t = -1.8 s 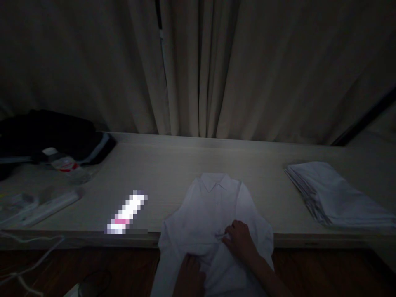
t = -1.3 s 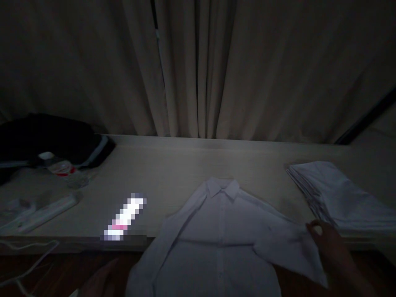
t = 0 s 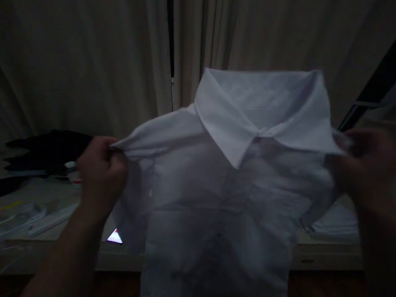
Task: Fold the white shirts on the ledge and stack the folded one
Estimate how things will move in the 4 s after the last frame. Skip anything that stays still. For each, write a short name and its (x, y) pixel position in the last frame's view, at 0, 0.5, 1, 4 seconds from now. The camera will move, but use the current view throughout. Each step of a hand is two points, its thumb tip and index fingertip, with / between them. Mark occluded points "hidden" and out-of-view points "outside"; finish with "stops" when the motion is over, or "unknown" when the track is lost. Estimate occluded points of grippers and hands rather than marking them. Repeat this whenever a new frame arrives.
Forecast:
white collared shirt: (226, 202) (216, 202) (211, 203) (212, 209)

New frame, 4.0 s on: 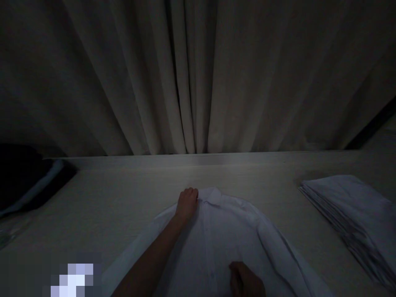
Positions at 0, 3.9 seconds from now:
white collared shirt: (213, 252) (210, 273)
left hand: (196, 200)/(198, 197) (293, 295)/(279, 251)
right hand: (235, 271)/(230, 268) (333, 183)/(330, 187)

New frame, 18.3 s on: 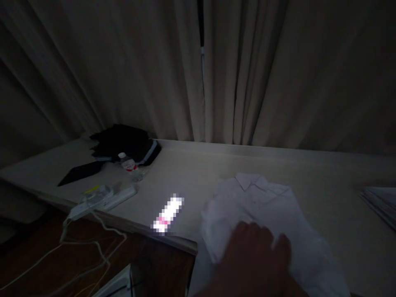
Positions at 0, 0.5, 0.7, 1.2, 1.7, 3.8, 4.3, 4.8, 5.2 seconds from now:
white collared shirt: (266, 223) (262, 245) (261, 241) (257, 245) (256, 242) (258, 234) (252, 227) (249, 237) (249, 243)
left hand: (279, 261)/(281, 250) (215, 223)/(217, 209) (216, 216)/(219, 213) (204, 205)/(205, 204) (174, 213)/(171, 207) (231, 186)/(229, 185) (214, 176)/(213, 179) (203, 215)/(203, 207) (217, 228)/(221, 221)

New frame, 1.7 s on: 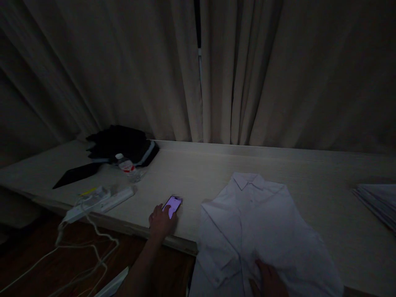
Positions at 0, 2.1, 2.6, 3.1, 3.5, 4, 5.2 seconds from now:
white collared shirt: (255, 239) (256, 232) (250, 224) (247, 234) (247, 239) (240, 231) (240, 216)
left hand: (173, 212)/(170, 206) (230, 185)/(228, 184) (213, 175)/(212, 178) (202, 214)/(202, 206) (216, 226)/(220, 219) (212, 218)/(212, 206) (212, 187)/(210, 180)

